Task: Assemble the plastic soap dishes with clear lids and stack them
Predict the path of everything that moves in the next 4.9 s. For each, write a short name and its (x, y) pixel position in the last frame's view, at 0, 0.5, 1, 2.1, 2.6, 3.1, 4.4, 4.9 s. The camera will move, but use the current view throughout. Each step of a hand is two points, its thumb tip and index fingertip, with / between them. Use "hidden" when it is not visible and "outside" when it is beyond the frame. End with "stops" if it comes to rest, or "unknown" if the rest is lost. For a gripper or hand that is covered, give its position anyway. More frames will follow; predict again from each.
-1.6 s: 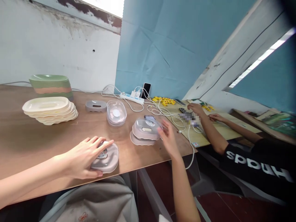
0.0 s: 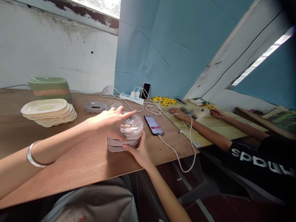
left hand: (124, 139)/(137, 111) (97, 130)/(88, 95) (65, 161)/(73, 144) (67, 176)/(82, 163) (64, 177)/(78, 164) (64, 178)/(78, 163) (65, 181)/(79, 168) (65, 180)/(78, 168)
right hand: (124, 146)/(138, 126) (126, 145)/(139, 126) (131, 154)/(145, 167) (97, 177)/(92, 159) (97, 175)/(92, 163) (100, 175)/(94, 164) (98, 176)/(95, 166) (97, 176)/(95, 165)

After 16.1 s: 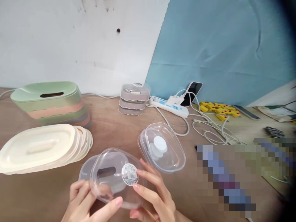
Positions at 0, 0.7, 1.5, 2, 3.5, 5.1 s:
clear lid with round sticker: (118, 178) (114, 181) (114, 172) (113, 175) (120, 190) (120, 192)
gray slotted soap dish body: (102, 176) (112, 176) (113, 174) (113, 176) (119, 191) (119, 194)
left hand: (100, 193)/(114, 197) (103, 180)/(107, 157) (107, 180)/(104, 152) (106, 185)/(105, 155) (109, 163)/(117, 160) unknown
right hand: (135, 216)/(134, 186) (130, 211)/(127, 195) (135, 191)/(135, 163) (137, 193)/(135, 168) outside/(129, 170) (126, 221)/(131, 172)

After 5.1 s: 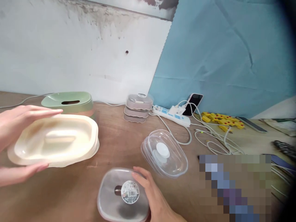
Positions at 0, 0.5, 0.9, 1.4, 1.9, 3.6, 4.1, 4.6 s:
clear lid with round sticker: (124, 195) (129, 192) (132, 191) (125, 190) (126, 181) (130, 152) (129, 137) (129, 137)
gray slotted soap dish body: (123, 196) (127, 193) (130, 191) (124, 191) (125, 182) (129, 154) (128, 139) (128, 139)

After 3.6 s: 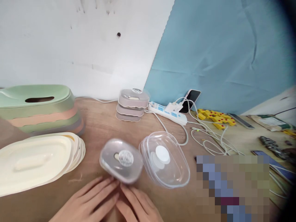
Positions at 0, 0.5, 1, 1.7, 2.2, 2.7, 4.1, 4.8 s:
clear lid with round sticker: (122, 160) (120, 140) stops
gray slotted soap dish body: (121, 162) (120, 143) stops
left hand: (108, 217)/(120, 190) (103, 215)/(118, 185) (106, 216)/(119, 185) (102, 216)/(119, 186) (103, 217)/(119, 186) (101, 213)/(118, 186) (101, 216)/(118, 186) (100, 216)/(118, 187)
right hand: (126, 208)/(118, 193) (124, 203)/(116, 184) (125, 202)/(116, 185) (125, 203)/(116, 185) (124, 203)/(116, 185) (126, 201)/(116, 186) (126, 203)/(116, 185) (122, 208)/(116, 186)

